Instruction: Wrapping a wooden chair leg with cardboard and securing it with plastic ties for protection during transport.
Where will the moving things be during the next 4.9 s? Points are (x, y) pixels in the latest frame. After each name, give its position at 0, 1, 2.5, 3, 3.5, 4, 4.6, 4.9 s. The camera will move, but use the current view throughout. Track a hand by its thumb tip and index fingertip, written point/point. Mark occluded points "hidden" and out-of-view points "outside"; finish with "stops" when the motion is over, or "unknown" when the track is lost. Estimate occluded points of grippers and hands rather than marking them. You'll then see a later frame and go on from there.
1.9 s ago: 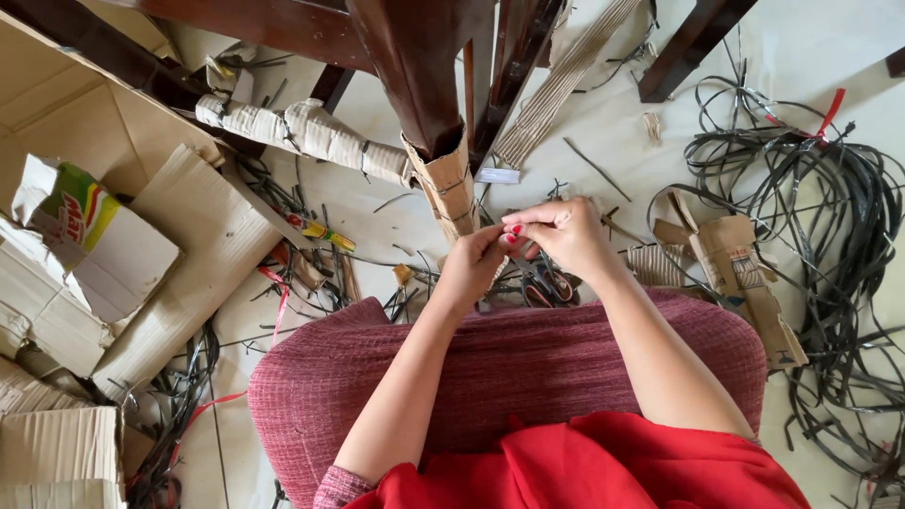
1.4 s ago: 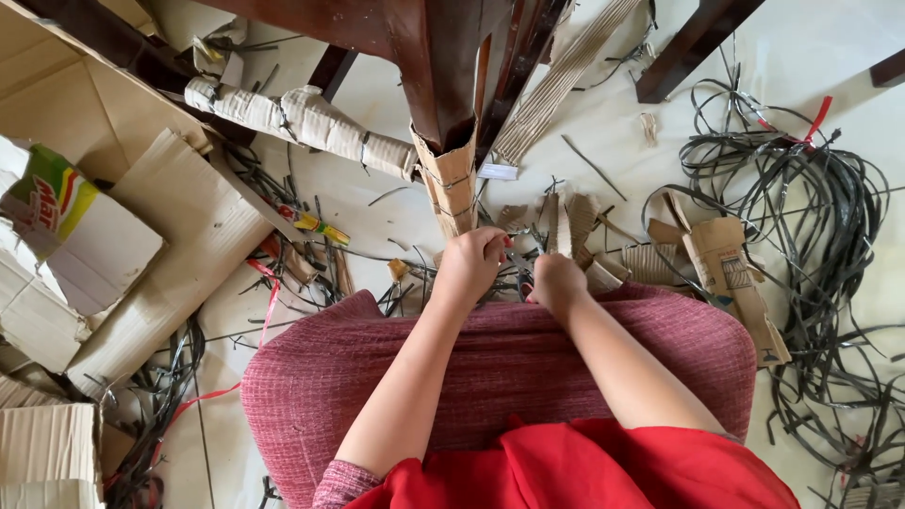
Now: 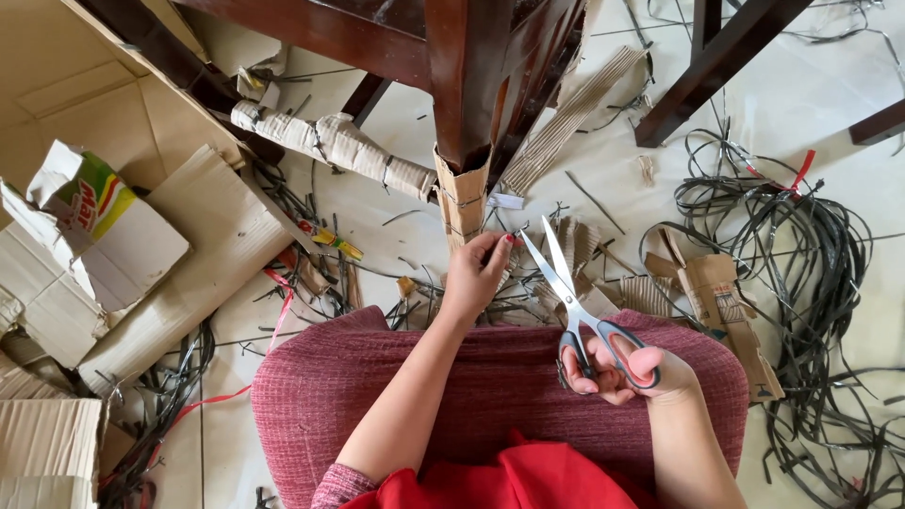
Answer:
scissors with black and red handles: (574, 307) (573, 292) (540, 301) stops
black plastic tie strip: (516, 235) (524, 250) (517, 248) (540, 242) (520, 250) (509, 248) (498, 267) (537, 216)
left hand: (507, 243)/(517, 244) (523, 255)/(528, 249) (491, 260)/(500, 268) (490, 304)/(484, 298) (507, 302)/(490, 307) (504, 346)/(506, 333) (472, 256)/(475, 257) (474, 289)/(454, 281)
right hand: (663, 353)/(566, 373) (645, 302)/(587, 345) (540, 231)/(536, 232) (541, 242)/(539, 244) (525, 253)/(527, 249) (518, 259)/(518, 255) (524, 283)/(520, 277) (566, 242)/(565, 232)

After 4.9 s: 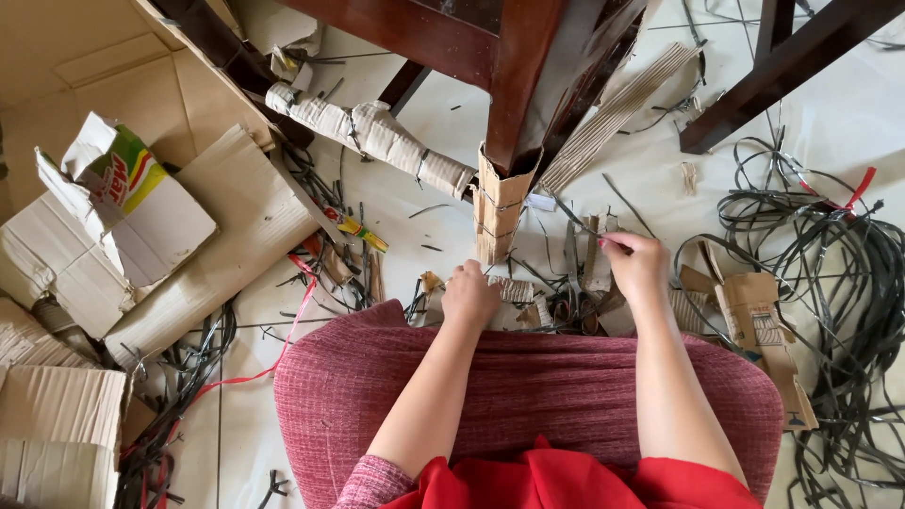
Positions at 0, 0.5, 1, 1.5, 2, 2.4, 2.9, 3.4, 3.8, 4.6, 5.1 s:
black plastic tie strip: (574, 218) (532, 216) (464, 222) (459, 250) (507, 268) (447, 210) (449, 224) (454, 218) (465, 215) (453, 224) (446, 222)
left hand: (500, 288)/(479, 278) (471, 249)/(456, 241) (445, 220)/(447, 214) (424, 250)/(435, 243) (495, 271)/(496, 272) (438, 228)/(438, 233) (408, 238)/(417, 240) (434, 221)/(441, 224) (440, 219)/(451, 220) (449, 235)/(455, 236) (435, 224)/(447, 228)
right hand: (603, 247)/(603, 237) (542, 216)/(537, 213) (525, 222)/(530, 229) (527, 257)/(526, 256) (524, 270)/(519, 269) (536, 269)/(531, 268) (540, 259)/(535, 259) (524, 230)/(527, 229) (518, 213)/(523, 222) (546, 223)/(541, 216) (542, 211)/(543, 202)

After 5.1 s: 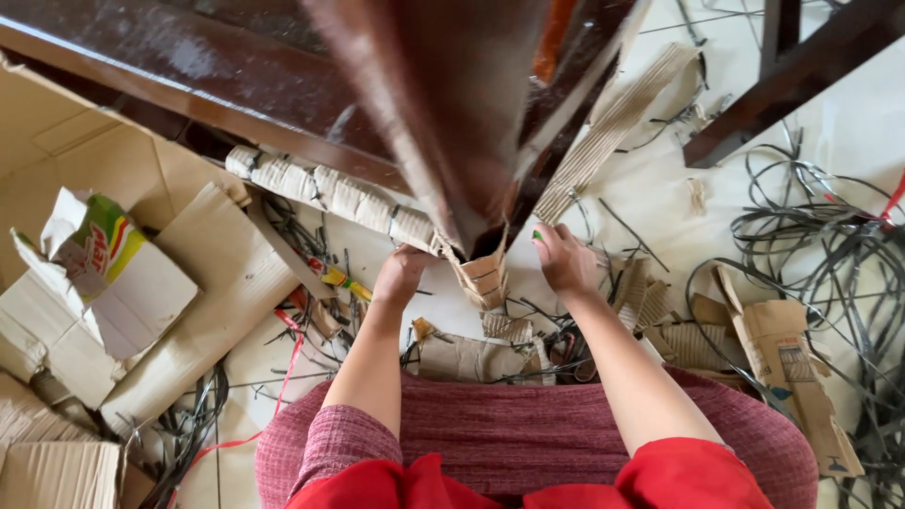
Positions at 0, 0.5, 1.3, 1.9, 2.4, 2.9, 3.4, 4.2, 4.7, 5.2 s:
black plastic tie strip: (436, 254) (447, 257) (503, 306) (508, 307) (495, 300) (492, 296) (502, 302) (491, 300) (493, 308) (496, 293)
small white and green tube: (539, 235) (553, 241) (577, 250) stops
left hand: (424, 257)/(437, 260) (430, 260)/(436, 259) (475, 314)/(472, 319) (498, 319)/(504, 309) (499, 315)/(505, 305) (497, 307)/(494, 312) (493, 307)/(494, 304) (484, 301)/(475, 294) (495, 315)/(496, 312) (481, 309)/(476, 311)
right hand: (534, 240)/(535, 229) (530, 250)/(532, 249) (523, 309)/(520, 306) (519, 325)/(519, 321) (510, 324)/(509, 317) (509, 319)/(506, 311) (511, 306)/(506, 306) (505, 319)/(497, 315) (498, 315)/(491, 311) (513, 291)/(510, 291)

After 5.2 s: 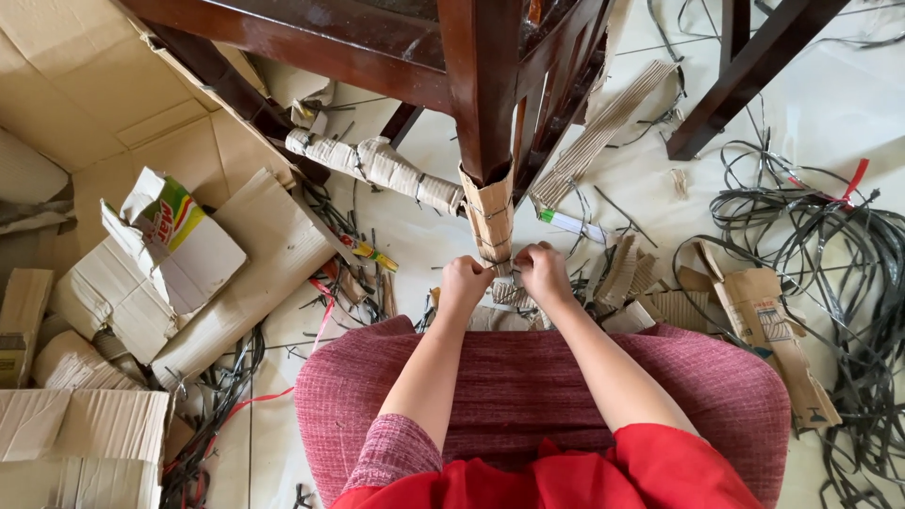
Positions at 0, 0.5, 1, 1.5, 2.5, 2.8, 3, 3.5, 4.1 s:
left hand: (489, 279)/(484, 282) (509, 280)/(507, 281) (502, 273)/(499, 275) (506, 268)/(503, 267) (500, 271)/(494, 273) (498, 274)/(490, 268) (498, 275)/(482, 264) (495, 260)/(478, 266) (502, 268)/(495, 273)
right hand: (517, 261)/(515, 262) (518, 272)/(515, 268) (523, 265)/(518, 265) (517, 268)/(517, 269) (498, 264)/(505, 260) (492, 264)/(499, 262) (499, 269)/(499, 268) stops

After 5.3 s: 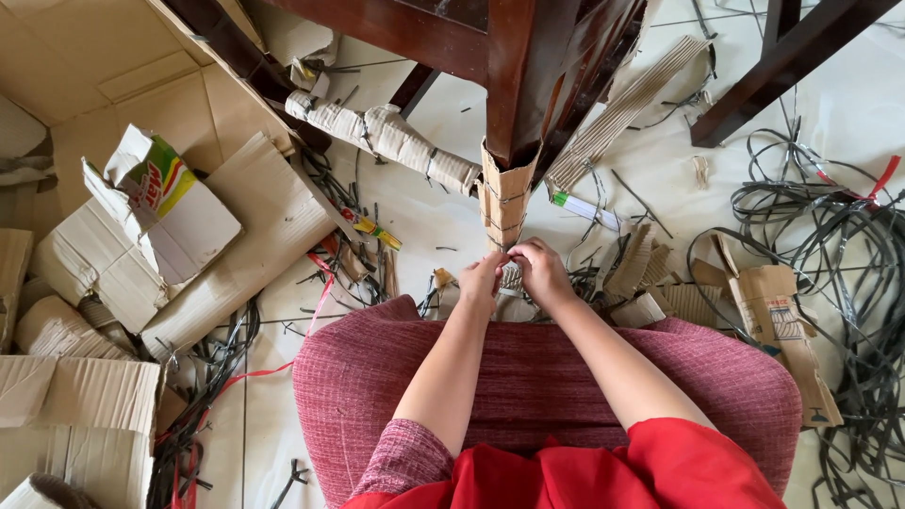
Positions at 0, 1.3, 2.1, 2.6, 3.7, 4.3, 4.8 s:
scissors with black and red handles: hidden hidden (606, 270) (602, 266) (589, 282) (587, 282) (595, 283)
left hand: (510, 257)/(498, 261) (508, 250)/(508, 256) (582, 359)/(573, 348) (538, 284)/(527, 297) (529, 250)/(509, 257) (516, 258)/(512, 259) (518, 262)/(503, 262)
right hand: (513, 255)/(509, 253) (520, 263)/(528, 259) (573, 304)/(599, 303) (618, 305)/(626, 306) (591, 314)/(622, 316) (598, 306)/(621, 312) (621, 303)/(629, 313)

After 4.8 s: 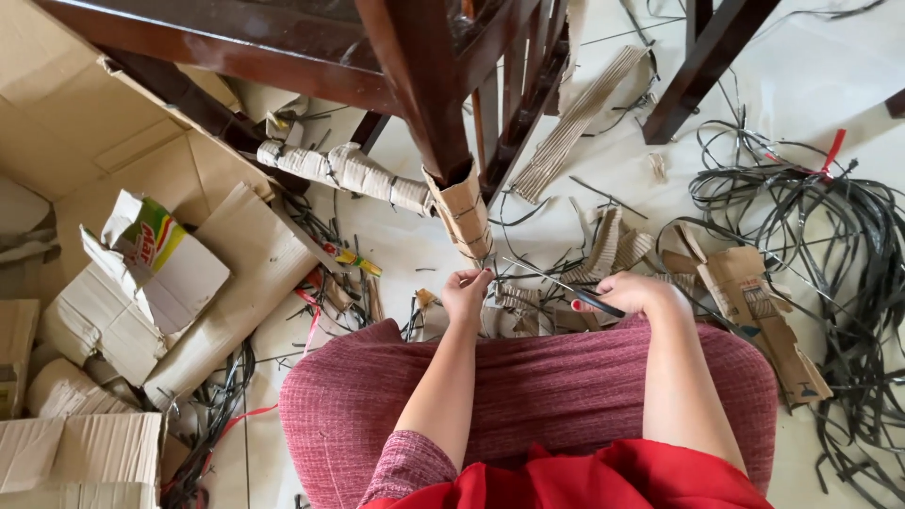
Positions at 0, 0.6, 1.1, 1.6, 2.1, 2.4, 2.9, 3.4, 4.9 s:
scissors with black and red handles: (564, 286) (569, 286) (584, 284) (580, 293) (532, 300) (530, 291) (549, 305) (601, 261) (584, 274)
left hand: (490, 274)/(477, 276) (503, 269)/(494, 262) (495, 254)/(494, 256) (489, 269)/(497, 273) (485, 281)/(494, 281) (482, 282)/(493, 288) (481, 285)/(498, 293) (532, 347)/(525, 336) (533, 361)/(530, 321)
right hand: (590, 301)/(601, 310) (590, 301)/(597, 309) (601, 300)/(602, 299) (582, 315)/(602, 313) (536, 319)/(560, 315) (551, 306)/(558, 312) (593, 325)/(589, 330) (595, 295)/(609, 306) (517, 314)/(519, 314)

